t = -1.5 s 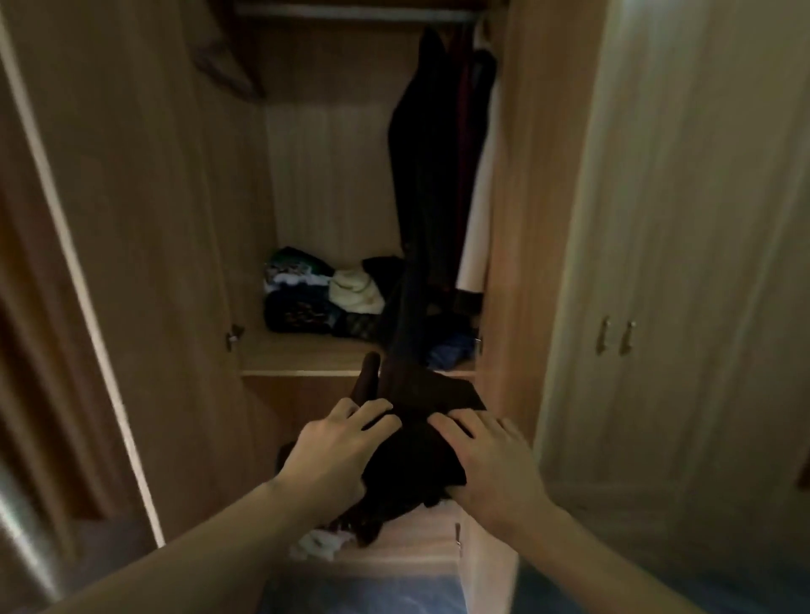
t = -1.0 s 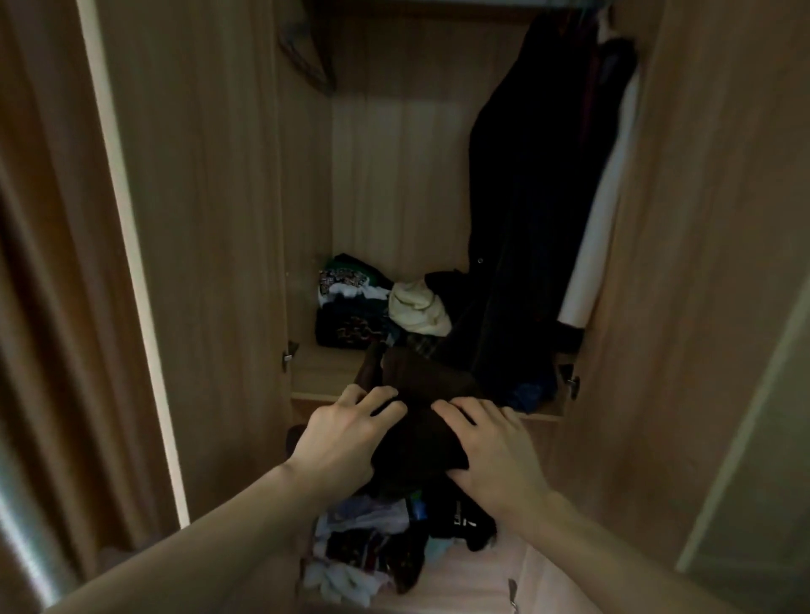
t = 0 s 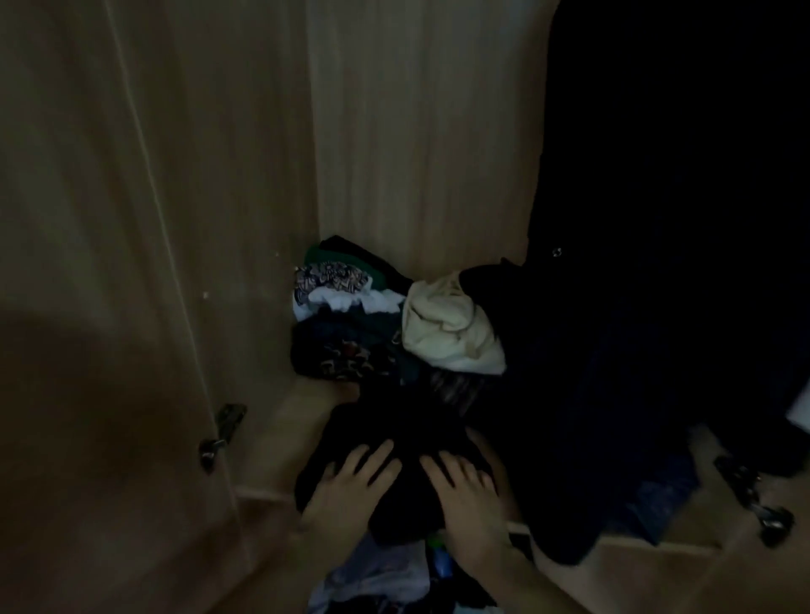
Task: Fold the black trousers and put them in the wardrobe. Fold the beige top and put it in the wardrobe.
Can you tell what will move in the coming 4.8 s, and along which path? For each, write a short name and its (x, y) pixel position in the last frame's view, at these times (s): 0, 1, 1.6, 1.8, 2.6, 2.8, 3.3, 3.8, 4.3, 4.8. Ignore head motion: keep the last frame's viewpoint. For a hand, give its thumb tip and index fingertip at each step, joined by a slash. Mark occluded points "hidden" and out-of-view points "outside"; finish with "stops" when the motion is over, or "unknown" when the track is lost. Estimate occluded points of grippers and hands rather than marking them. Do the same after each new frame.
black trousers: (402, 458) (393, 419) (409, 427) (409, 427) (409, 427) (409, 427) (409, 427) hidden hidden hidden
left hand: (349, 551)/(385, 473) (373, 449)/(384, 436) (383, 487)/(386, 421) (389, 494)/(385, 431) outside/(434, 604) outside unknown
right hand: (429, 547)/(423, 466) (414, 469)/(411, 433) (398, 494)/(408, 424) (417, 501)/(428, 433) outside/(534, 609) outside unknown

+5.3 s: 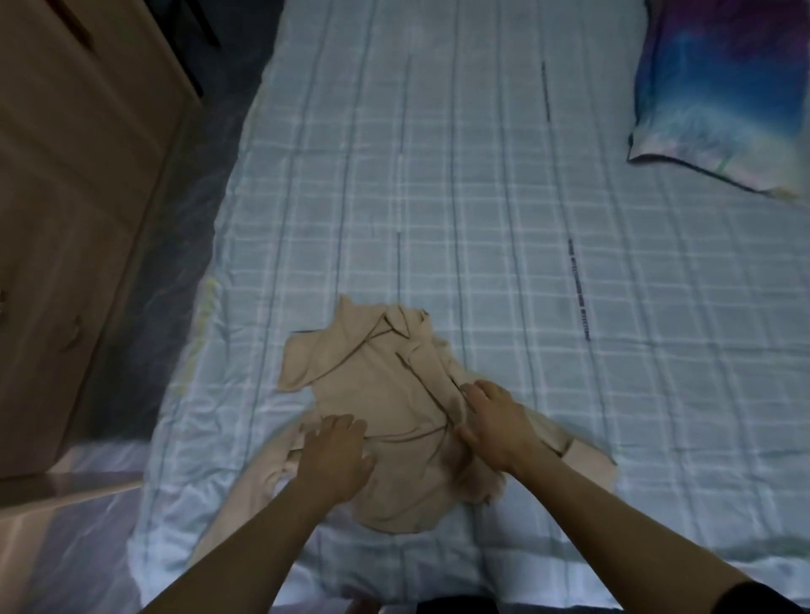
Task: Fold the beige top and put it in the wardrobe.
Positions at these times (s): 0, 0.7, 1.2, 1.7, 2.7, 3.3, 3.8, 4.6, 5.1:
beige long-sleeved top: (392, 418) (390, 413) (386, 397) (387, 387) (464, 458) (590, 407) (733, 449) outside hidden
left hand: (377, 454)/(363, 430) (360, 542)/(375, 512) (350, 435)/(345, 445) (318, 388)/(311, 388) (379, 226)/(421, 200) unknown
right hand: (457, 422)/(461, 393) (479, 495)/(471, 485) (475, 433)/(469, 421) (459, 358)/(445, 358) (699, 305)/(673, 281) outside unknown

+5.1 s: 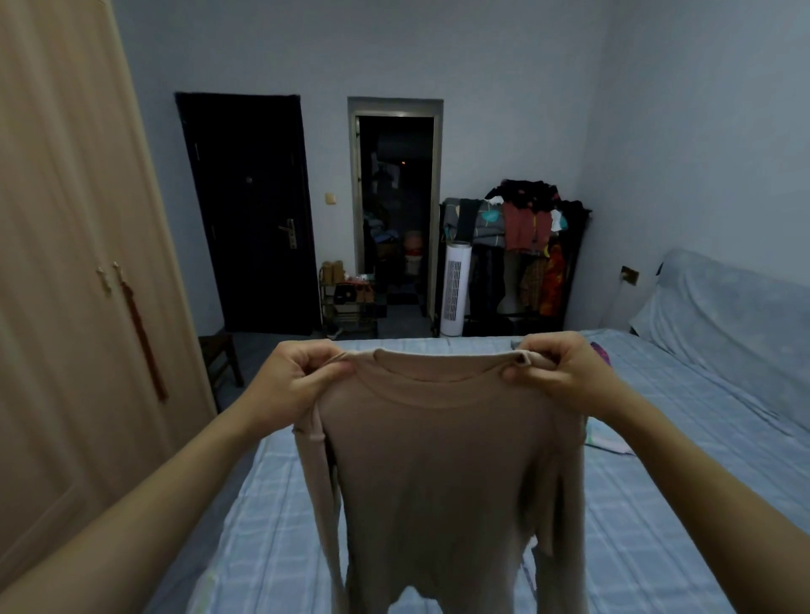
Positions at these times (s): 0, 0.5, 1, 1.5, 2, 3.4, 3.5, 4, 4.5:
beige long-sleeved top: (437, 481) (430, 501) (420, 504) (425, 526) (421, 521) (369, 505) (372, 507) (385, 488) (425, 352)
left hand: (351, 363)/(358, 370) (357, 355)/(356, 371) (433, 377)/(432, 390) (420, 413)/(414, 379) (409, 394)/(413, 392) (323, 402)/(308, 416) (331, 405)/(316, 419) (365, 380)/(359, 387) (376, 302)/(378, 308)
right hand: (501, 372)/(515, 376) (492, 355)/(512, 378) (434, 360)/(422, 383) (434, 384)/(426, 397) (440, 385)/(431, 394) (468, 479)/(462, 476) (477, 483)/(467, 474) (467, 494)/(458, 490) (506, 364)/(499, 360)

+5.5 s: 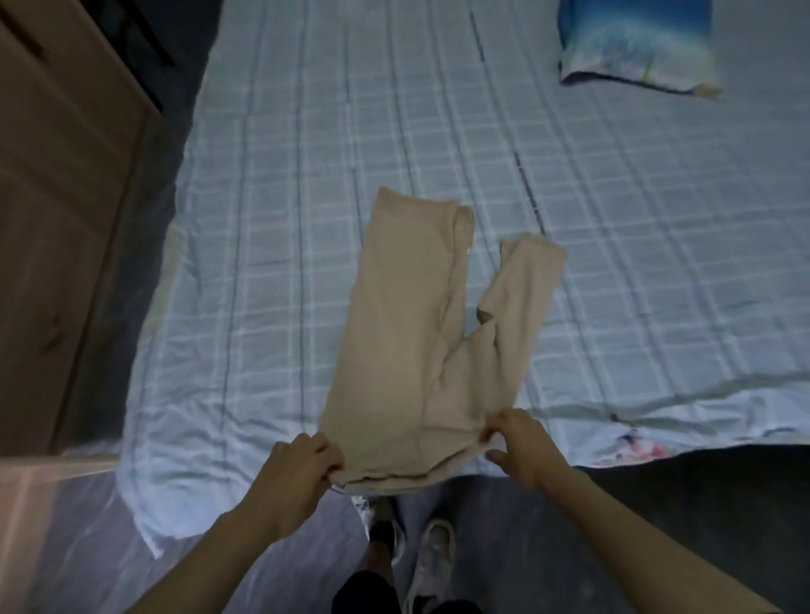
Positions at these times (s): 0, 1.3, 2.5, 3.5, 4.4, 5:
beige long-sleeved top: (418, 348) (443, 313) (440, 309) (398, 309) (401, 339) (403, 343)
left hand: (326, 495)/(341, 476) (517, 272)/(518, 257) (448, 264)/(448, 242) (396, 244)/(389, 227) (373, 369)/(374, 352) (352, 460)/(374, 431)
right hand: (488, 455)/(485, 443) (523, 281)/(535, 263) (550, 261)/(549, 240) (406, 319)/(423, 294) (400, 380)/(408, 346) (428, 464)/(411, 425)

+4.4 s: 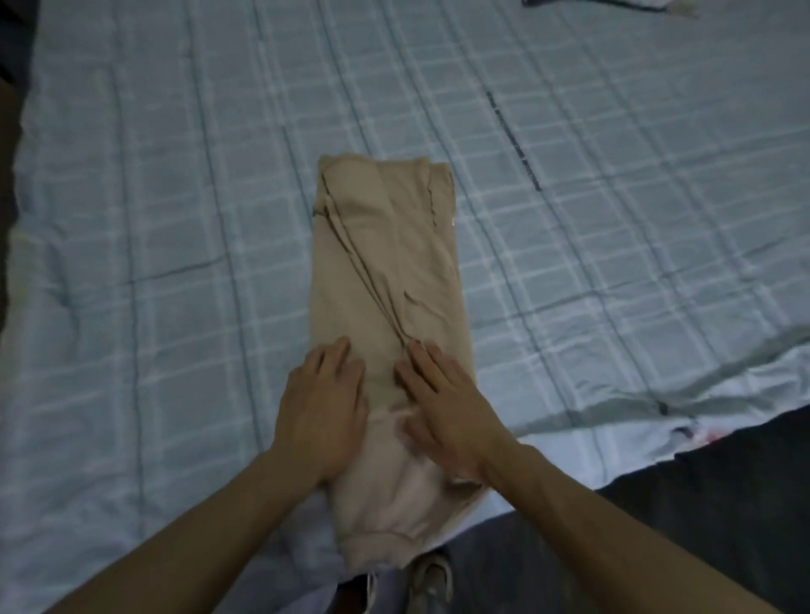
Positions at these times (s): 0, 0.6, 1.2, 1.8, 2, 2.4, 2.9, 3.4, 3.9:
beige long-sleeved top: (390, 354) (394, 360) (386, 271) (373, 239) (375, 245) (375, 242) (383, 245) (384, 230) (391, 302)
left hand: (358, 402)/(354, 376) (350, 539)/(372, 487) (340, 294)/(341, 268) (355, 186)/(345, 163) (356, 197)/(348, 182) (357, 203)/(347, 176) (378, 304)/(368, 258) (354, 304)/(356, 290) (350, 354)/(350, 362)
right hand: (400, 415)/(400, 361) (453, 518)/(422, 468) (445, 268)/(433, 262) (380, 177)/(395, 145) (374, 197)/(386, 175) (377, 207)/(387, 168) (381, 280)/(385, 246) (432, 303)/(411, 272) (436, 361)/(431, 347)

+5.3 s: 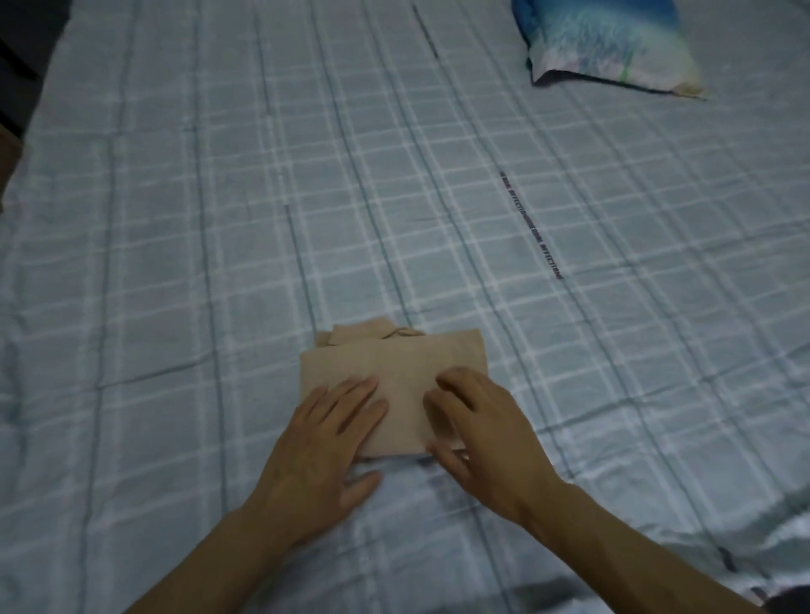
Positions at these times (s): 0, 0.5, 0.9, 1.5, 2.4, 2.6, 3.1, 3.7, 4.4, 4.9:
beige long-sleeved top: (399, 389) (397, 370) (423, 226) hidden hidden hidden hidden hidden hidden hidden
left hand: (376, 476)/(381, 405) (355, 449)/(378, 384) (353, 241)/(377, 197) unknown
right hand: (431, 453)/(432, 399) (439, 427)/(427, 375) (477, 244)/(468, 199) unknown

